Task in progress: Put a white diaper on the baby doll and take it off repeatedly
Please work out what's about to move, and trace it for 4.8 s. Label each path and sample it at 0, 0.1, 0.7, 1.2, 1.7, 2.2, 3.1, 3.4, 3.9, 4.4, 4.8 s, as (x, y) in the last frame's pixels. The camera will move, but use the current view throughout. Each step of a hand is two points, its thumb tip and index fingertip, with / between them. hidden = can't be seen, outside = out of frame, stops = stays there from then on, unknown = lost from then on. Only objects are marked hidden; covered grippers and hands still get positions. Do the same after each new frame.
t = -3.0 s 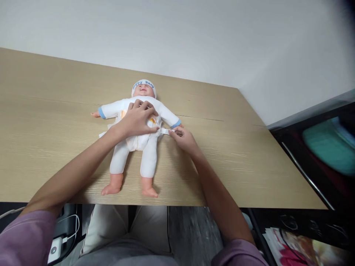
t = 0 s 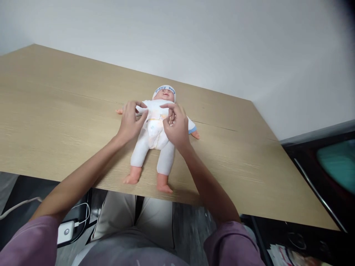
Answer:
baby doll in white outfit: (159, 122) (159, 122) (159, 122) (159, 122) (159, 122) (159, 122) (159, 122) (161, 119) (174, 253) (140, 256) outside
white diaper with orange print: (156, 132) (157, 133) (158, 128) (158, 126) (159, 129) (158, 129) (159, 130) (159, 130) outside outside outside
left hand: (147, 113)/(145, 112) (152, 126)/(149, 126) (156, 144)/(146, 144) (155, 139)/(150, 136) (155, 139)/(147, 133) (155, 134)/(154, 133) (141, 117)/(136, 106) (143, 112)/(137, 106) (124, 254)/(126, 228) outside/(105, 251) outside/(152, 246)
right hand: (168, 122)/(161, 110) (167, 133)/(160, 127) (159, 145)/(160, 145) (159, 142)/(163, 139) (164, 140)/(168, 141) (163, 140)/(168, 146) (184, 127)/(190, 118) (179, 114)/(183, 111) (195, 200)/(188, 187) (157, 217)/(153, 204) (163, 233)/(161, 234)

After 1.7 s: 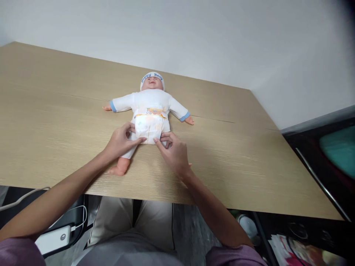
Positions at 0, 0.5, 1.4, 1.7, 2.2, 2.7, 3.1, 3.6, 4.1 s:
baby doll in white outfit: (150, 112) (150, 112) (150, 112) (151, 116) outside outside outside outside outside
white diaper with orange print: (150, 126) (149, 127) (151, 127) (151, 127) outside outside outside outside outside
left hand: (146, 138)/(138, 132) (143, 133)/(144, 131) (130, 115)/(125, 103) (133, 109)/(126, 103) (117, 262)/(118, 234) outside/(101, 256) outside/(147, 250) outside outside
right hand: (155, 138)/(160, 139) (154, 139)/(160, 144) (177, 123)/(183, 112) (171, 108)/(176, 106) (188, 201)/(180, 189) (153, 218)/(149, 205) (160, 235)/(157, 235) (156, 236)/(148, 229) outside

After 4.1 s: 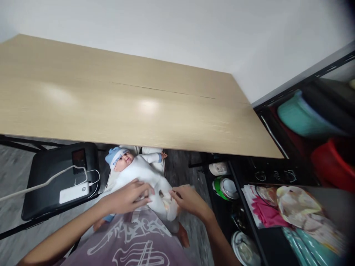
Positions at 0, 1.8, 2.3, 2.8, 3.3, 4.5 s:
baby doll in white outfit: (141, 185) (137, 187) (137, 186) (137, 187) (137, 190) (146, 174)
white diaper with orange print: (164, 204) (158, 170) stops
left hand: (152, 200)/(154, 196) (156, 201)/(159, 190) (157, 201)/(158, 189) (158, 201)/(159, 189) (160, 203)/(160, 191) (113, 176)/(108, 161)
right hand: (170, 192)/(173, 201) (162, 157)/(165, 163) unknown

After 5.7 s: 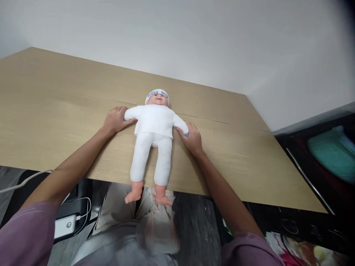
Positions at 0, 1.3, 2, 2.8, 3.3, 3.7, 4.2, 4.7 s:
baby doll in white outfit: (154, 132) (157, 102) stops
white diaper with orange print: (161, 222) (161, 222) (161, 222) (157, 218) (159, 249) (147, 207) (148, 209) (148, 180)
left hand: (137, 119)/(128, 114) (124, 101)/(117, 96) (125, 101)/(114, 107) (152, 216)/(148, 209) outside/(150, 224) unknown
right hand: (177, 128)/(180, 123) (186, 114)/(190, 109) (188, 119)/(195, 110) (165, 210)/(169, 205) outside/(163, 246) (152, 202)/(154, 194) (141, 181)/(147, 163) (138, 176)/(144, 156)

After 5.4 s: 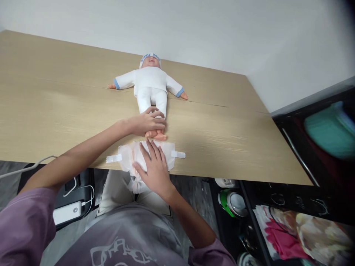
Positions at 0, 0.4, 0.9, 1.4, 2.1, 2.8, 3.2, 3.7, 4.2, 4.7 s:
baby doll in white outfit: (151, 89) (151, 83) (150, 77) (147, 80) (147, 90) (149, 101) stops
white diaper with orange print: (144, 166) (150, 173) (149, 125) (149, 123) (147, 119) (147, 119) (151, 105) (148, 92) (149, 110) (148, 113)
left hand: (155, 132)/(162, 135) (171, 111)/(177, 102) (171, 91)/(177, 82) (166, 100)/(172, 89) (127, 129)/(139, 121) (137, 134)/(138, 126) (139, 100)/(138, 104) (142, 76)/(142, 83) (135, 97)/(139, 97) (159, 96)/(160, 93)
right hand: (134, 163)/(140, 145) (135, 151)/(139, 132) (136, 105)/(140, 96) unknown

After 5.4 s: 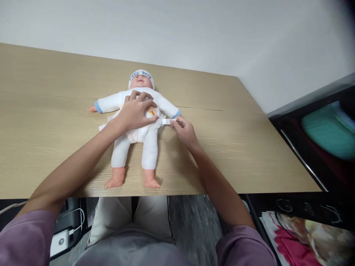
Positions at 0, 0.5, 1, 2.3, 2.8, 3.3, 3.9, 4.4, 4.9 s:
left hand: (157, 118)/(157, 109) (155, 122)/(157, 109) (135, 103)/(137, 95) (125, 108)/(122, 105) (127, 107)/(123, 109) (132, 152)/(130, 154) (136, 131)/(125, 134) (136, 133)/(128, 132) (133, 133)/(122, 124)
right hand: (170, 120)/(174, 127) (151, 111)/(154, 115) (156, 126)/(149, 112) (126, 107)/(123, 97) (136, 103)/(133, 101) (137, 156)/(139, 158) (140, 135)/(142, 135) (141, 135)/(144, 133) (145, 131)/(152, 128)

